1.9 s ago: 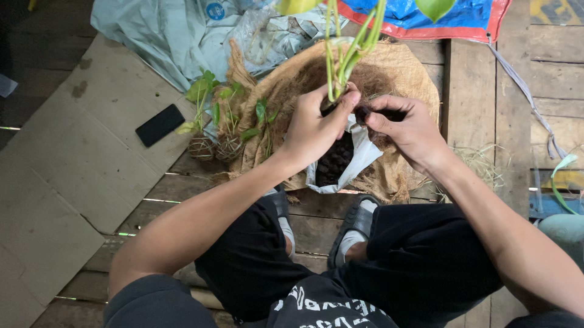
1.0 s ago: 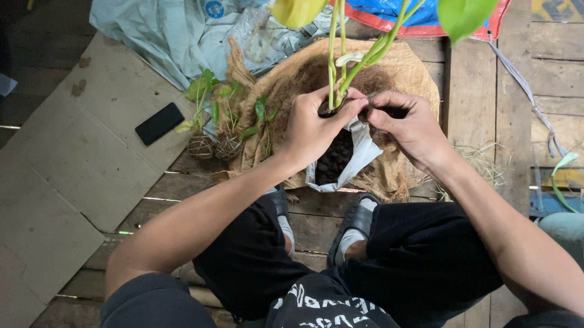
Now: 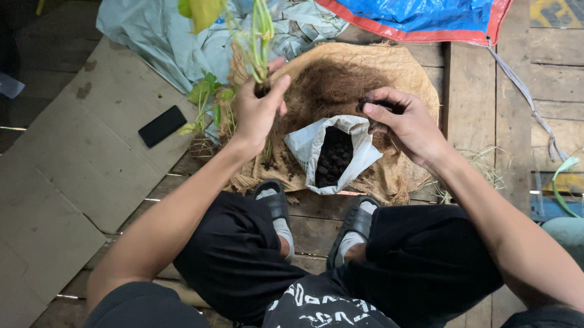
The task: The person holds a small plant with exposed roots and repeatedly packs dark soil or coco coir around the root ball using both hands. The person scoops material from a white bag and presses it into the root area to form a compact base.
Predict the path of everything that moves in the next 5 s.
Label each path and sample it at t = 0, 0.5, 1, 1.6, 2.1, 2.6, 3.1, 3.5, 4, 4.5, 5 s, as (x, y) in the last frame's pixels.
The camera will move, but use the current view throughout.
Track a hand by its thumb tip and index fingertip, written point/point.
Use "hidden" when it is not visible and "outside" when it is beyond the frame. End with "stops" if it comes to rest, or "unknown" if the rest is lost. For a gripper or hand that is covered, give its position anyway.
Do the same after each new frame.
leafy plant with long stems and soil root ball: (258, 46) (316, 52) (313, 51) (298, 32) (305, 39) (298, 40) (307, 33) (306, 32) (307, 33) (332, 29) (319, 30)
dark soil clump: (365, 105) (363, 99) (365, 97) (359, 104) (349, 112) (347, 115) (351, 114) hidden hidden hidden hidden
left hand: (286, 80)/(283, 68) (343, 97)/(344, 86) (337, 88)/(339, 92) (319, 57)/(341, 62) (335, 65)/(350, 63) (331, 72)/(343, 67) (344, 73)/(349, 63) (345, 72)/(349, 60) (338, 65)/(347, 52) (336, 64)/(360, 55) (348, 58)/(367, 73)
right hand: (370, 109)/(368, 100) (370, 99)/(367, 97) (373, 98)/(371, 97) (361, 113)/(363, 104) (353, 122)/(360, 111) (352, 120)/(362, 110) (350, 122)/(373, 88) (351, 117)/(360, 77) (351, 115)/(355, 81) (355, 119)/(355, 92) (349, 116)/(348, 93)

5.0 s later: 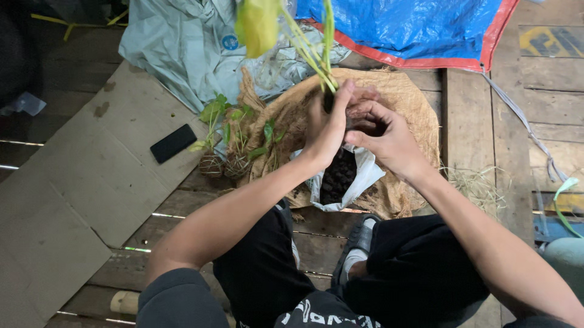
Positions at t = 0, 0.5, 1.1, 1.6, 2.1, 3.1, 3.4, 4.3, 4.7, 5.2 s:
leafy plant with long stems and soil root ball: (319, 62) (346, 68) (351, 68) (356, 71) (354, 82) (346, 71) (331, 72) (344, 72) (349, 75) (343, 79)
left hand: (345, 86)/(363, 99) (370, 94)/(371, 99) (375, 97)/(377, 96) (377, 99)/(380, 98) (382, 108)/(384, 105) (369, 110)/(372, 107) (367, 100)/(369, 102) (365, 101)/(369, 107) (368, 107)/(370, 110) (369, 109)/(371, 111)
right hand: (348, 137)/(346, 117) (362, 129)/(353, 121) (372, 131)/(363, 121) (368, 129)/(357, 118) (368, 133)/(366, 133) (364, 132)/(354, 127) (364, 129)/(350, 119) (364, 130)/(350, 125) (364, 131)/(351, 128) (362, 134)/(351, 132)

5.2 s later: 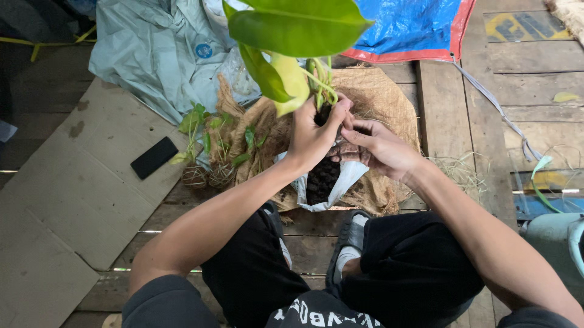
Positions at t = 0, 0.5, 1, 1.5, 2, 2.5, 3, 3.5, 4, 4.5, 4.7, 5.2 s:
leafy plant with long stems and soil root ball: (319, 77) (321, 74) (323, 74) (327, 70) (331, 73) (307, 73) (303, 87) (306, 92) (312, 91) (317, 90) (318, 87) (315, 80)
left hand: (346, 105)/(350, 107) (348, 100)/(349, 114) (348, 103)/(350, 116) (351, 109)/(355, 103) (354, 110)/(358, 103) (330, 102)/(337, 97) (323, 109)/(331, 107) (324, 109)/(334, 108) (330, 109)/(339, 110) (335, 107)/(345, 106) (336, 105)/(346, 105) (340, 102)/(345, 100)
right hand: (343, 130)/(332, 129) (343, 135)/(338, 137) (343, 135)/(336, 135) (352, 124)/(340, 126) (352, 124)/(342, 123) (369, 145)/(360, 144) (349, 169)/(350, 166) (325, 200)/(321, 186) (323, 195)/(322, 188) (344, 169)/(341, 168) (345, 164)/(342, 162) (363, 114)/(357, 109)

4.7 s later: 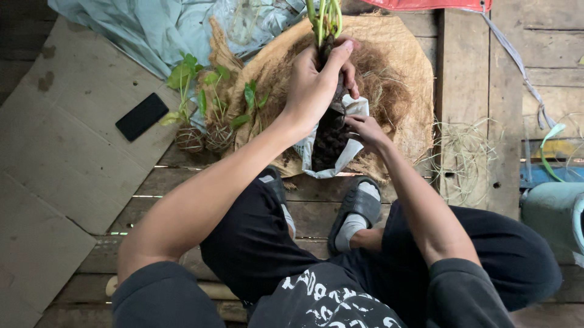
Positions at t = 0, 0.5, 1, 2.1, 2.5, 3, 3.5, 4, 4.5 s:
leafy plant with long stems and soil root ball: (326, 20) (322, 10) (325, 11) (313, 8) (322, 3) outside (283, 5) outside outside
dark soil clump: hidden (373, 68) (377, 65) (356, 58) (366, 56) (352, 43) (344, 55) (351, 74) (365, 52)
left hand: (346, 46)/(358, 47) (353, 41)/(359, 40) (378, 65)/(378, 50) (354, 59)/(356, 47) (365, 61)/(364, 46) (351, 45)/(350, 36) (343, 57)/(340, 42) (352, 76)/(355, 62) (366, 52)/(365, 48)
right hand: (345, 120)/(342, 118) (376, 61)/(368, 55) (394, 55)/(384, 51) (433, 53)/(438, 42) (433, 41)/(441, 19) (386, 57)/(379, 51) (383, 70)/(383, 67) (424, 71)/(425, 56) (442, 69)/(450, 58)

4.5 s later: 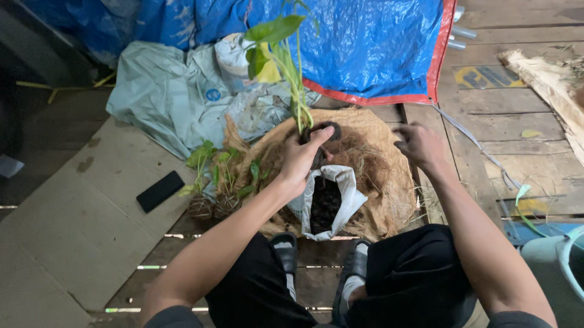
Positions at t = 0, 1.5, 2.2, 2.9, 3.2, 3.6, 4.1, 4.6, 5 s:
leafy plant with long stems and soil root ball: (297, 96) (300, 99) (310, 109) (253, 125) (268, 107) (266, 79) (254, 63) (266, 74) (257, 73)
dark soil clump: (329, 132) (331, 130) (334, 140) (344, 176) (337, 156) (331, 127) (334, 117) stops
left hand: (329, 132)/(330, 130) (331, 133)/(331, 128) (332, 140)/(327, 135) (283, 155)/(286, 153) (292, 137)/(294, 137) (290, 108)/(294, 109) (281, 86)/(292, 91) (283, 98)/(301, 97) (280, 97)/(299, 95)
right hand: (394, 142)/(398, 135) (369, 133)/(379, 126) (341, 140)/(334, 135) (350, 174)/(343, 169) (340, 154)/(332, 152) (332, 122)/(326, 124) (340, 113)/(335, 109) (346, 129)/(337, 119) (346, 125)/(339, 111)

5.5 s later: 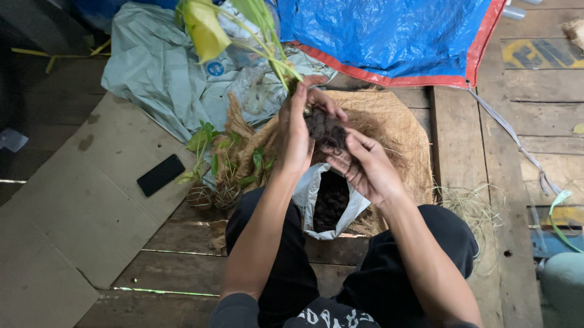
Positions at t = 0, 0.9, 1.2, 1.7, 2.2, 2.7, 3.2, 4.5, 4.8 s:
leafy plant with long stems and soil root ball: (278, 62) (309, 69) (289, 71) (301, 72) (308, 74) (290, 72) (270, 83) (287, 87) (269, 89)
left hand: (299, 82)/(327, 97) (331, 99)/(347, 99) (318, 94)/(336, 97) (326, 99)/(343, 100) (341, 109)/(352, 113) (320, 96)/(337, 98) (310, 104)/(329, 100) (339, 108)/(336, 103) (330, 103)/(326, 89)
right hand: (352, 136)/(336, 131) (354, 137)/(342, 139) (350, 144)/(339, 133) (349, 145)/(346, 145) (351, 145)/(343, 140) (338, 153)/(332, 141) (351, 143)/(353, 129) (353, 138)/(341, 134) (348, 141)/(337, 136)

